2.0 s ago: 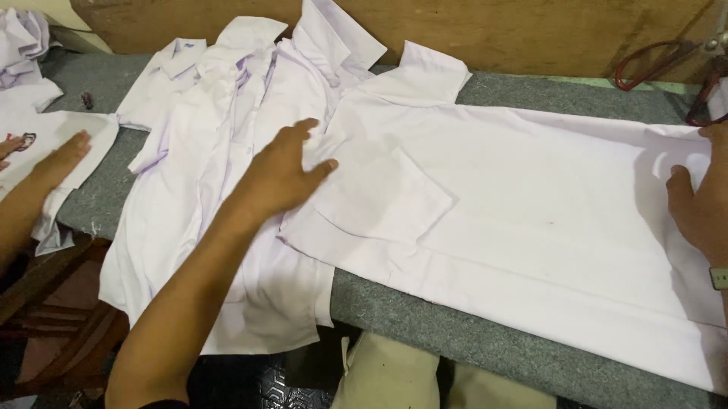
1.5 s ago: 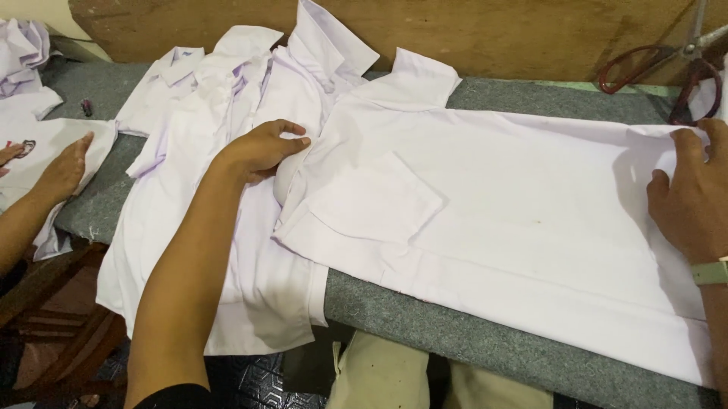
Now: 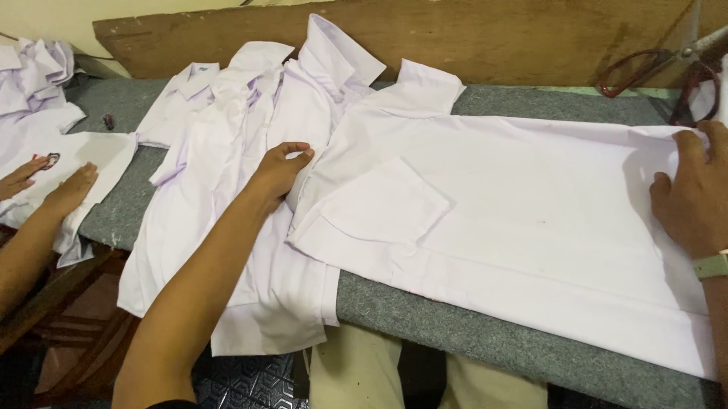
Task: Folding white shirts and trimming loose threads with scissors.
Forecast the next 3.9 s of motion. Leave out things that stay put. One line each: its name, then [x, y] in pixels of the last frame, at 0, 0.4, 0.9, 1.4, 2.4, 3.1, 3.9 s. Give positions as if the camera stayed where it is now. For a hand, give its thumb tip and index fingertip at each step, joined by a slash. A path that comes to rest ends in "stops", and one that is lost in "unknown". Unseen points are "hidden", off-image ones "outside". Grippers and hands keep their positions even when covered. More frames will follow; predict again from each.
white short-sleeved shirt: [500, 222] [496, 216] [499, 219] [497, 217] [489, 236] [483, 239] [474, 214]
left hand: [311, 150]/[310, 150] [371, 88]/[365, 84] [403, 87]/[390, 86] [368, 90]/[365, 89] [349, 107]/[341, 111] [359, 130]/[351, 122] [335, 134]/[331, 127]
right hand: [662, 178]/[677, 136] [671, 171]/[690, 129] [702, 132]/[704, 130] [716, 156]/[708, 149] [701, 179]/[701, 162] [706, 197]/[700, 178] [695, 124]/[713, 119]

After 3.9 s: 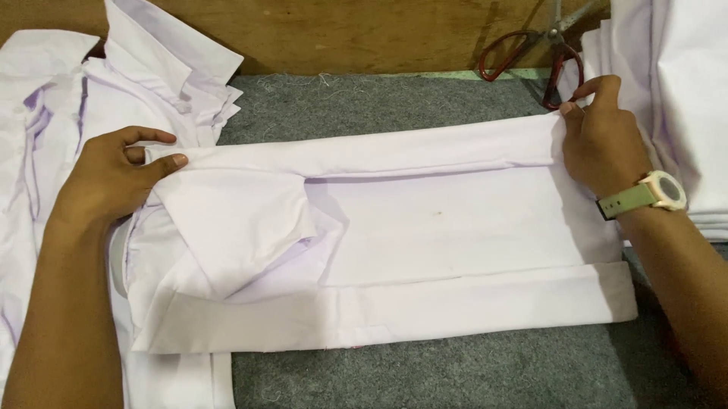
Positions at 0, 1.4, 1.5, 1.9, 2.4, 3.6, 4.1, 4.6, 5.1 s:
white short-sleeved shirt: [381, 233] [375, 246] [374, 243] [365, 239] [363, 238] [354, 240] [340, 239] stops
left hand: [181, 160]/[175, 150] [175, 142]/[167, 122] [173, 140]/[167, 122] [171, 138]/[167, 125] [172, 168]/[169, 132] [171, 164]/[171, 131] [167, 149]/[171, 129] [152, 143]/[162, 129] [192, 179]/[184, 142]
right hand: [568, 106]/[582, 100] [302, 179]/[294, 169] [302, 177]/[297, 171] [310, 108]/[307, 108] [281, 181]/[281, 174] [268, 202]/[271, 197] [273, 190]/[267, 188] [286, 148]/[280, 147] [267, 168]/[256, 157]

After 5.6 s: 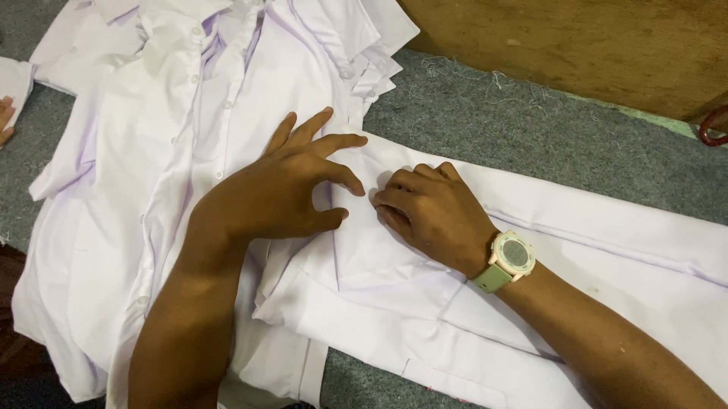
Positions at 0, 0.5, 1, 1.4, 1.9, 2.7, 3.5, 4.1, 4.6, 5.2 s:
white short-sleeved shirt: [478, 298] [477, 294] [477, 290] [467, 315] [467, 315] [470, 299] [468, 296] [465, 307] [469, 297] [475, 278]
left hand: [338, 217]/[356, 204] [337, 192]/[333, 214] [332, 132]/[353, 96] [317, 126]/[317, 95] [313, 120]/[311, 92] [313, 121]/[313, 94] [313, 122]/[312, 95] [315, 123]/[313, 94] [314, 125]/[314, 97] [334, 127]/[324, 122]
right hand: [381, 207]/[379, 204] [479, 126]/[471, 126] [508, 101]/[512, 89] [367, 221]/[367, 213] [352, 218]/[366, 225] [418, 175]/[420, 179] [427, 116]/[443, 116] [366, 251]/[373, 253] [436, 125]/[435, 130] [416, 313]/[408, 261]

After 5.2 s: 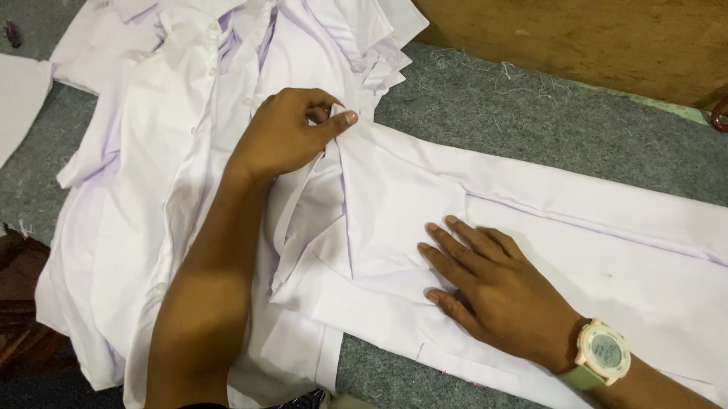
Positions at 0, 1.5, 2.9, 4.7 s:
white short-sleeved shirt: [489, 261] [525, 279] [589, 247] [464, 309]
left hand: [348, 116]/[338, 113] [368, 203]/[377, 115] outside unknown
right hand: [431, 297]/[422, 247] outside outside outside

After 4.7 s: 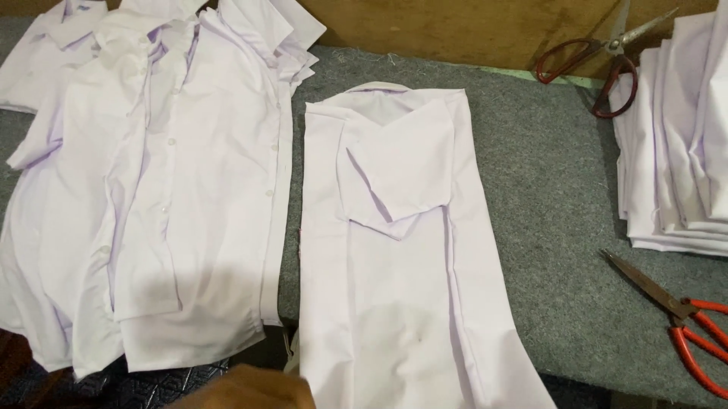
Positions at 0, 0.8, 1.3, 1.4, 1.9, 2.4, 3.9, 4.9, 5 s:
white short-sleeved shirt: [404, 267] [403, 165] [400, 159] [400, 159] [398, 160] [397, 164] [401, 170] stops
right hand: [718, 380]/[666, 351] [461, 83]/[458, 88] [499, 107]/[496, 124] [511, 151]/[498, 173] [491, 232]/[494, 244] [484, 231]/[501, 250] [419, 77]/[418, 62] [402, 79]/[406, 79] [400, 80]/[406, 78]

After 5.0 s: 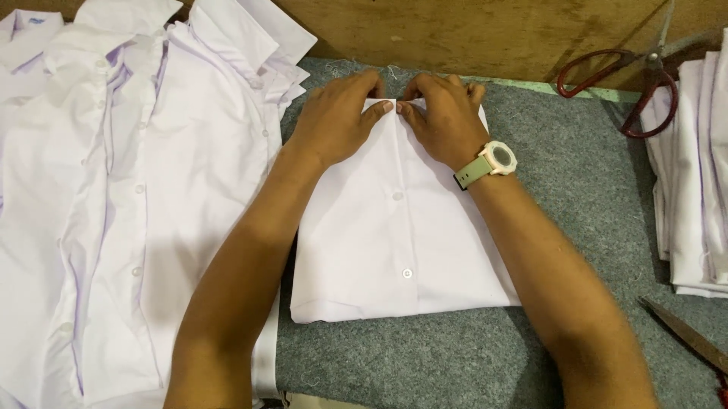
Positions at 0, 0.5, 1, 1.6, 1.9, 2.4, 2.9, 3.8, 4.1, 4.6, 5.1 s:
left hand: [386, 102]/[376, 103] [378, 94]/[356, 107] [347, 77]/[330, 82] [419, 328]/[423, 253] [419, 333]/[427, 258] [415, 336]/[431, 267] [413, 337]/[434, 270] [476, 157]/[481, 115] [478, 138]/[475, 91] [386, 272]/[381, 210] [395, 304]/[382, 243]
right hand: [402, 106]/[408, 103] [400, 100]/[409, 94] [381, 110]/[393, 93] [342, 187]/[326, 147] [330, 199]/[310, 155] [303, 179]/[282, 143] [301, 139]/[287, 102] [398, 313]/[389, 241] stops

